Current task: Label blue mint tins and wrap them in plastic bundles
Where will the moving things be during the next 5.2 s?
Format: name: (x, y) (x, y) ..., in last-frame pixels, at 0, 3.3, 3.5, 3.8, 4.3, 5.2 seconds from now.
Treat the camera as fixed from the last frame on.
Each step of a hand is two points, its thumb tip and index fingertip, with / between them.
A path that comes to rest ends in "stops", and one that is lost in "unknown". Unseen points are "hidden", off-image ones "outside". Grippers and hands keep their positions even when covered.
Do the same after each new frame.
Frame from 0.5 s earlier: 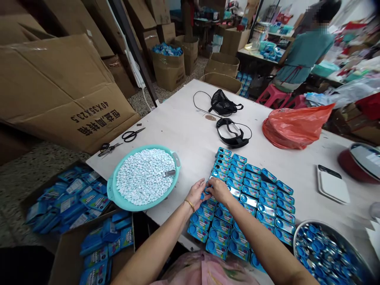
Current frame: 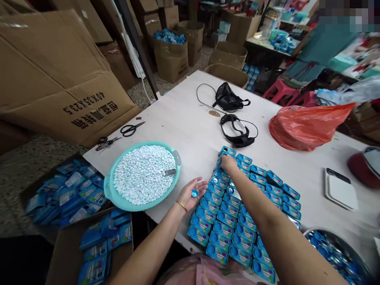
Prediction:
handful of small blue caps: (195, 193) (210, 222) (206, 214) (207, 196) (194, 191) (203, 180)
small shiny blue cap: hidden hidden (207, 212) (213, 180) (226, 146) hidden
left hand: (198, 179)/(201, 179) (204, 202)/(219, 209) (204, 199)/(217, 204) (208, 187)/(210, 188) (197, 183)/(197, 181) (205, 172)/(207, 170)

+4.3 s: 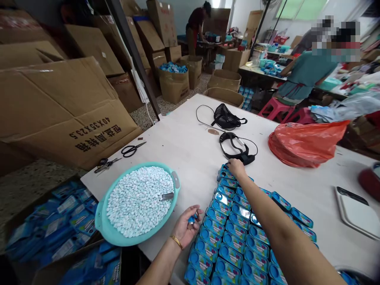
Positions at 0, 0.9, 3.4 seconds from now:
round metal bowl of blue caps: (357, 278) (357, 278) outside
handful of small blue caps: (193, 219) (203, 206) hidden
left hand: (197, 210)/(197, 207) (206, 196)/(207, 194) outside
right hand: (228, 166)/(228, 165) (204, 201)/(203, 198) outside

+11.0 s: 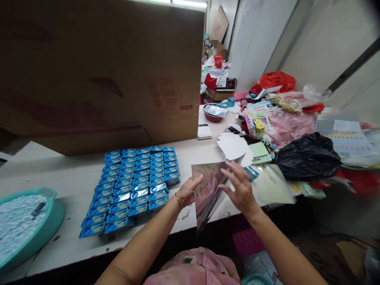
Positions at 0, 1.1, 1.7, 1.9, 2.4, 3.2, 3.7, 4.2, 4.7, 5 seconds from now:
holographic label sheet: (213, 188) (213, 180) (225, 161) (222, 174) (201, 180) (191, 177) (196, 172) (199, 170) (205, 169) (207, 175)
left hand: (204, 176)/(211, 175) (194, 166)/(191, 163) (181, 178)/(192, 178) (193, 173)/(193, 168) (193, 175)/(195, 169) (182, 160)/(183, 155) (184, 156)/(186, 157) (188, 158)/(187, 161) (188, 164)/(188, 164) (197, 163)/(200, 166)
right hand: (221, 185)/(220, 171) (201, 163)/(201, 165) (254, 142)/(254, 144) (252, 167)/(252, 167) (197, 158)/(201, 161) (195, 159)/(192, 154) (196, 157)/(197, 159) (207, 161)/(209, 158) (207, 165)/(213, 169) (204, 169)/(207, 168)

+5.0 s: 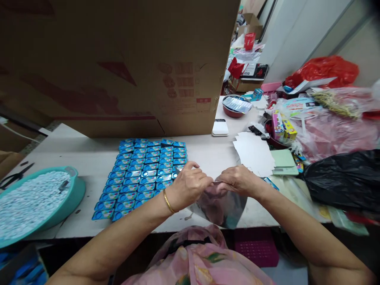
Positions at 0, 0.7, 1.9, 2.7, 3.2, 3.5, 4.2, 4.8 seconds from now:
holographic label sheet: (220, 203) (221, 202) (220, 195) (171, 198) (149, 179) (155, 180) (140, 177) (136, 177)
left hand: (208, 180)/(211, 183) (213, 181)/(214, 179) (213, 181)/(210, 185) (144, 185)/(151, 182) (115, 171)/(120, 167) (122, 164)/(123, 166) (109, 165)/(113, 167) (110, 165)/(111, 165)
right hand: (216, 189)/(219, 183) (224, 183)/(221, 177) (228, 174)/(227, 176) (160, 163)/(169, 170) (163, 145)/(171, 149) (163, 143)/(169, 146) (120, 168)/(116, 168) (109, 153)/(111, 156)

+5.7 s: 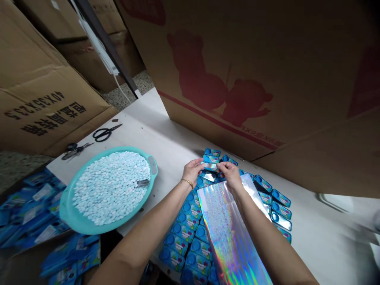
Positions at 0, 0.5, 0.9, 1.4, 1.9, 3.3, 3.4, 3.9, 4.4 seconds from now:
small silver label strip: (210, 166) (208, 151) (212, 152) stops
small silver label strip: hidden hidden hidden hidden (206, 194) (214, 180) (214, 178) (207, 160) (208, 158)
left hand: (207, 163)/(203, 159) (203, 149)/(200, 145) (200, 154)/(197, 150) (202, 194)/(202, 190) (203, 190)/(201, 191) (204, 176)/(206, 173) (210, 180)/(208, 173) (201, 158)/(197, 153) (203, 158)/(199, 153)
right hand: (218, 163)/(218, 166) (216, 150)/(215, 152) (216, 151)/(216, 151) (204, 192)/(202, 186) (212, 196)/(208, 193) (223, 176)/(221, 180) (223, 175)/(222, 177) (215, 158)/(213, 161) (214, 156)/(214, 158)

